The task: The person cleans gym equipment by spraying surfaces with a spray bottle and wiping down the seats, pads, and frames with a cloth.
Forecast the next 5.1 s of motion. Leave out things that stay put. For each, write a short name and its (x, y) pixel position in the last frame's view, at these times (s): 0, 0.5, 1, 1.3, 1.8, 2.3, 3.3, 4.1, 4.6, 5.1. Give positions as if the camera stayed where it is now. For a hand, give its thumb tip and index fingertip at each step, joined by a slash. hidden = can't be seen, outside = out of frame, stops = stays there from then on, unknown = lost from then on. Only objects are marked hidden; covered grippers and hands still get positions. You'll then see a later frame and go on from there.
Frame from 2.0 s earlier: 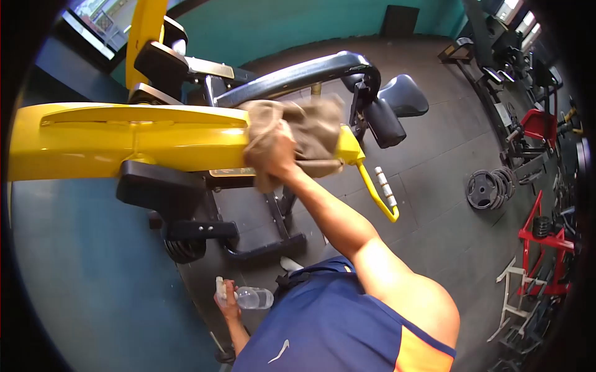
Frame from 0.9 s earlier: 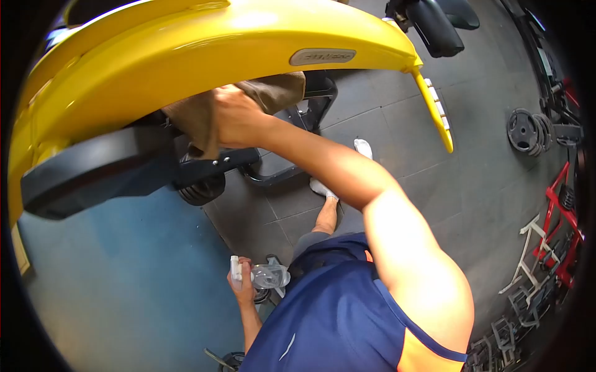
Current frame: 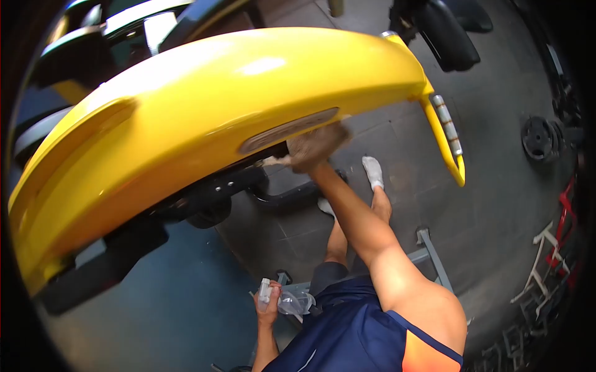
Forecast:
brown cleaning cloth: (315, 147) (295, 226) (228, 148) (165, 141) (173, 217) (166, 194) (176, 198) (472, 172) (517, 133) hidden
clear spray bottle: (288, 299) (283, 312) (278, 312) (272, 313) (270, 306) (248, 306) (234, 314) (302, 284) (365, 284) (382, 275)
yellow machine lever arm: (107, 163) (107, 163) (107, 163) (107, 163) (107, 163) (107, 163) (107, 163) (98, 148) (91, 159) (58, 179)
left hand: (276, 288)/(278, 287) (266, 303)/(269, 299) (260, 303)/(265, 300) (257, 306)/(261, 301) (256, 300)/(259, 296) (235, 299)/(238, 297) (216, 306)/(220, 302) (283, 271)/(285, 265) (350, 268)/(349, 260) (382, 256)/(382, 257)
right hand: (296, 116)/(295, 107) (360, 182)/(317, 160) (213, 186)/(190, 137) (149, 142)/(145, 114) (168, 216)/(162, 206) (162, 213)/(162, 207) (192, 213)/(187, 203) (437, 151)/(453, 138) (509, 130)/(514, 126) unknown

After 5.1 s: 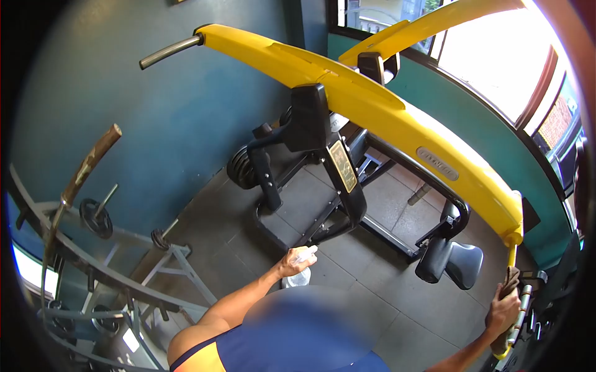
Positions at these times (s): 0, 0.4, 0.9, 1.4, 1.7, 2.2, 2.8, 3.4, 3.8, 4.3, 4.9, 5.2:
brown cleaning cloth: (507, 302) hidden hidden hidden hidden (370, 86) (376, 76) (474, 13) (428, 46) (358, 103) (345, 146) (385, 93)
clear spray bottle: (298, 272) (290, 287) (286, 293) (273, 283) (260, 258) (255, 244) hidden hidden (299, 261) (300, 267) (301, 275) (295, 281)
yellow machine lever arm: (340, 88) (337, 81) (328, 87) (324, 84) (332, 72) stops
left hand: (312, 263)/(314, 260) (302, 274)/(299, 271) (289, 280)/(295, 275) (276, 269)/(278, 265) (266, 248)/(268, 242) (256, 226)/(257, 229) unknown

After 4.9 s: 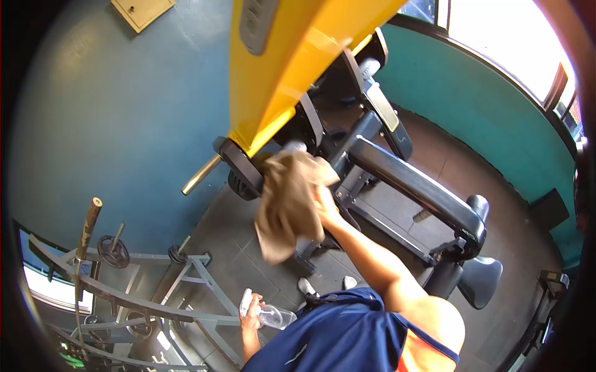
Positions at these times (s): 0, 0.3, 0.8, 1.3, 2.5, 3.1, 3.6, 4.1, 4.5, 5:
brown cleaning cloth: (291, 200) (346, 112) (327, 142) (331, 155) (249, 183) (249, 181) (249, 183) (257, 183) (230, 176) (235, 166)
clear spray bottle: (270, 314) (265, 319) (265, 325) (262, 323) (169, 263) (171, 194) (173, 169) (180, 157) (181, 158) (185, 163)
left hand: (253, 297)/(253, 292) (248, 302)/(248, 299) (247, 309)/(246, 304) (245, 309)/(245, 305) (169, 252)/(171, 252) (165, 184)/(169, 186) (163, 158)/(166, 160) (178, 146)/(181, 149) (181, 147)/(184, 150) (187, 149)/(190, 150)
right hand: (292, 185)/(296, 165) (333, 76)/(346, 61) (295, 70)/(308, 55) (302, 119)/(320, 100) (242, 179)/(257, 170) (245, 171)/(246, 164) (247, 171)/(253, 166) (267, 167)/(273, 163) (237, 165)/(241, 163) (241, 152)/(248, 154)

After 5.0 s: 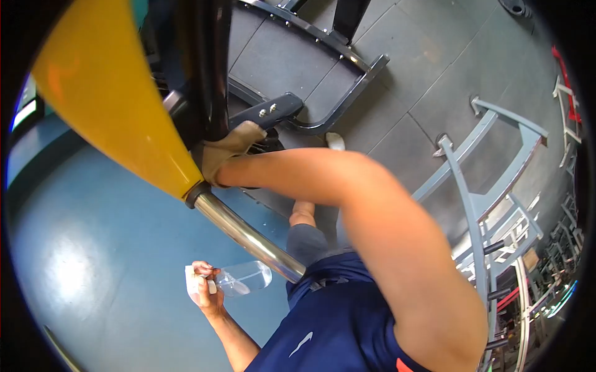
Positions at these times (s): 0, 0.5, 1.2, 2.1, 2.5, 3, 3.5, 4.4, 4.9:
brown cleaning cloth: (226, 149) (247, 18) (252, 118) (263, 21) (221, 138) (280, 58) hidden hidden hidden
clear spray bottle: (235, 279) (224, 270) (218, 284) (202, 290) (198, 298) (202, 300) (169, 274) (60, 144) (74, 139)
left hand: (202, 281)/(204, 271) (194, 267)/(197, 259) (193, 280)/(198, 273) (191, 285)/(195, 280) (189, 292)/(191, 287) (185, 290)/(190, 286) (153, 261)/(159, 255) (58, 150)/(65, 143) (77, 143)/(78, 138)
right hand: (191, 135)/(196, 116) (197, 42)/(219, 13) (250, 127)/(257, 105) (184, 86)/(205, 12) (236, 177)/(241, 166) (214, 119)/(283, 60) unknown

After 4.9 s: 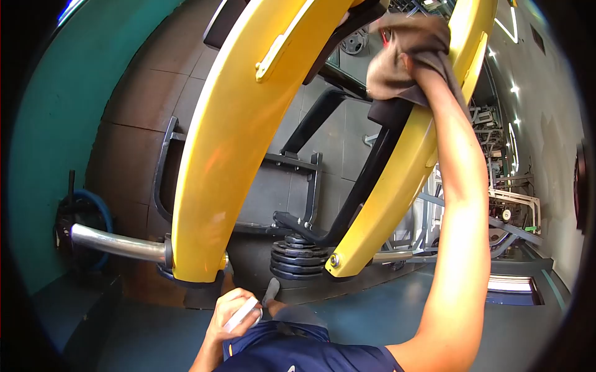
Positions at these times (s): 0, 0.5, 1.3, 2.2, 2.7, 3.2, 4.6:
brown cleaning cloth: (412, 58) (410, 175) (407, 33) (333, 65) (335, 75) (331, 71) (276, 74)
clear spray bottle: (246, 314) (369, 166) (318, 209) (275, 261) (257, 278) (256, 282) (246, 290)
left hand: (259, 313)/(259, 307) (391, 148)/(382, 144) (332, 199)/(325, 200) (288, 256)/(287, 252) (263, 275)/(262, 272) (261, 276)/(260, 274) (252, 285)/(251, 283)
right hand: (391, 59)/(391, 43) (394, 169)/(430, 155) (394, 59)/(396, 37) (328, 51)/(329, 57) (345, 66)/(363, 82) (325, 52)/(329, 57) (287, 63)/(279, 52)

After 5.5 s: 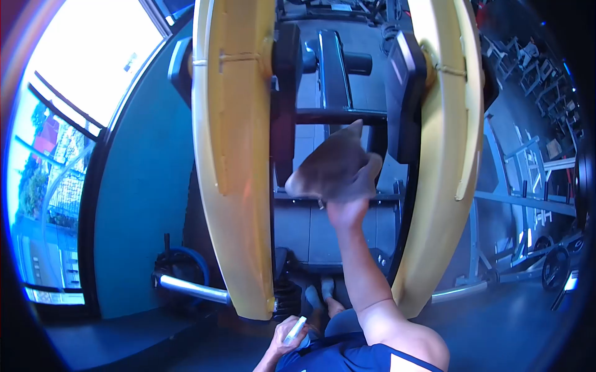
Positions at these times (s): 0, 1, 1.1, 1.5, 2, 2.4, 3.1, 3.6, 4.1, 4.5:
brown cleaning cloth: (335, 169) (239, 238) (249, 294) (240, 284) outside (433, 240) (404, 227) (431, 255) (414, 305) (399, 316)
clear spray bottle: (298, 333) outside outside outside outside outside (303, 366) (314, 370) (342, 370) (343, 369)
left hand: (307, 330)/(306, 327) outside outside outside outside (309, 371)/(311, 367) (307, 362)/(308, 358) (315, 365)/(316, 361) (344, 364)/(341, 360) (347, 361)/(342, 359)
right hand: (363, 170)/(351, 146) (222, 274)/(224, 263) (235, 305)/(234, 297) (233, 291)/(230, 279) outside/(455, 370) (406, 266)/(409, 245) (385, 250)/(386, 239) (408, 271)/(413, 251) (414, 304)/(409, 299) (418, 306)/(414, 296)

